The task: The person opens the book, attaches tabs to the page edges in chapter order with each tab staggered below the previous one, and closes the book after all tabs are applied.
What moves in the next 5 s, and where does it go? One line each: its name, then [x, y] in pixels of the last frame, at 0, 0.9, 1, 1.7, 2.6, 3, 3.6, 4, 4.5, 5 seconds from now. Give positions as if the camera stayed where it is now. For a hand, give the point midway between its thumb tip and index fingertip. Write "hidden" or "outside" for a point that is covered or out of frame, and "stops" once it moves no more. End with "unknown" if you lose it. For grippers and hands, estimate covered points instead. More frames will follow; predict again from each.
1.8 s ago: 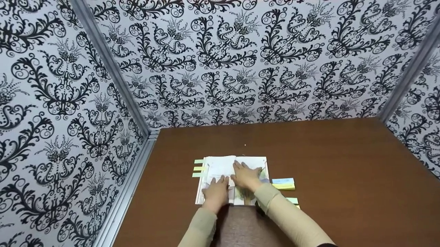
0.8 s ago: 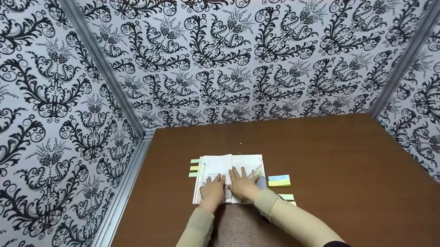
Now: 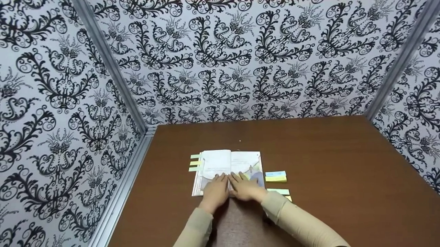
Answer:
left hand: [229, 183] [232, 189] [233, 189] [233, 190] [233, 189] [233, 189] [233, 189] [233, 188] [243, 185] [253, 178]
right hand: [230, 186] [266, 178] [271, 178] unknown

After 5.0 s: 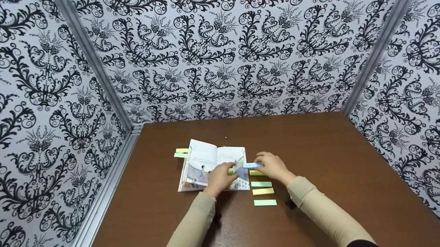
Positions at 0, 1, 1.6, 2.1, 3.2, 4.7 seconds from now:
blue sticky tab pad: [253, 165] [249, 172] [249, 173] [248, 173] [260, 191] [265, 208]
left hand: [238, 171] [242, 177] [242, 177] [242, 178] [252, 194] [253, 200]
right hand: [257, 168] [253, 174] [253, 173] [253, 174] [266, 169] [263, 173]

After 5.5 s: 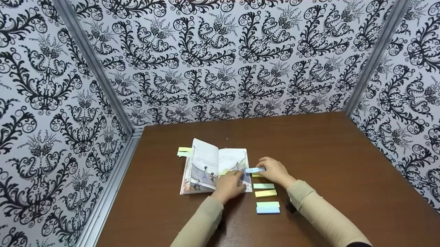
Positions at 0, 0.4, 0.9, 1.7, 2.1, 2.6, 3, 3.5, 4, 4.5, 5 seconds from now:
left hand: [245, 179] [248, 180] [249, 181] [249, 181] [249, 181] [250, 178] [250, 180] [246, 183] [239, 191] [236, 192] [238, 187]
right hand: [259, 173] [257, 173] [256, 174] [264, 172] [255, 190] [250, 199] [250, 199] [249, 199] [250, 200] [250, 199] [255, 193]

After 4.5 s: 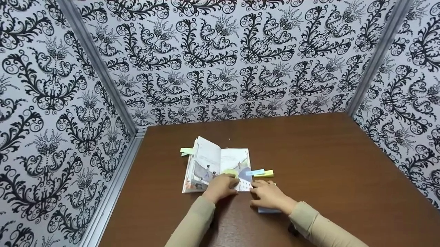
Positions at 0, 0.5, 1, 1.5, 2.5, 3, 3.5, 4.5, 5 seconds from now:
single blue sticky tab: [256, 172] [256, 172] [256, 172] [256, 172] [256, 172] [254, 167] [255, 172] [247, 159] [221, 144]
left hand: [238, 192] [240, 187] [238, 189] [240, 181] [237, 190] [235, 185] [238, 188] [236, 183] [224, 161]
right hand: [251, 198] [257, 192] [255, 195] [254, 197] [256, 197] [255, 196] [254, 196] [255, 195] [232, 186]

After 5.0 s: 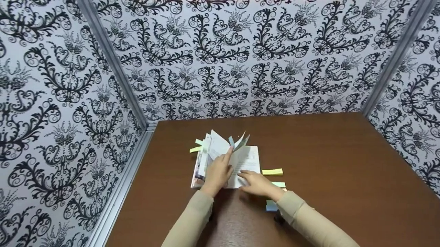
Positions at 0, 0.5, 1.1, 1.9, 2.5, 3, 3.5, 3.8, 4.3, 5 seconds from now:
single blue sticky tab: [231, 141] [202, 146] [187, 162] stops
yellow sticky tab pad: [272, 172] [272, 172] [272, 172] [272, 172] [272, 172] [272, 172] [268, 170] [262, 168] [252, 169] [249, 170]
left hand: [233, 158] [230, 160] [238, 168] [240, 172] [241, 177] [241, 177] [242, 175] stops
right hand: [240, 183] [228, 184] [228, 193] [241, 184] [269, 173] [275, 174] [272, 173] [265, 172] [255, 172] [252, 172]

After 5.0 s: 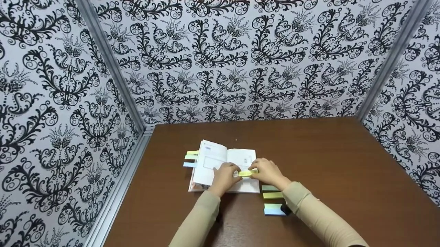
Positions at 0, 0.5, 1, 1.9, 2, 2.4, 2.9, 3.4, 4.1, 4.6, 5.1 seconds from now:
yellow sticky tab pad: [247, 174] [248, 173] [248, 174] [249, 173] [249, 174] [251, 175] [263, 193] [272, 209] [273, 218] stops
single yellow sticky tab: hidden hidden hidden hidden hidden [259, 172] [271, 172] [275, 173] [278, 174] [278, 173] [274, 173]
left hand: [242, 177] [242, 177] [242, 178] [244, 177] [244, 177] [245, 179] [257, 196] [265, 209] [264, 221] [264, 219] [260, 194]
right hand: [251, 176] [250, 175] [251, 175] [253, 176] [254, 176] [260, 175] [274, 176] [278, 177] [281, 178] [281, 178] [277, 177]

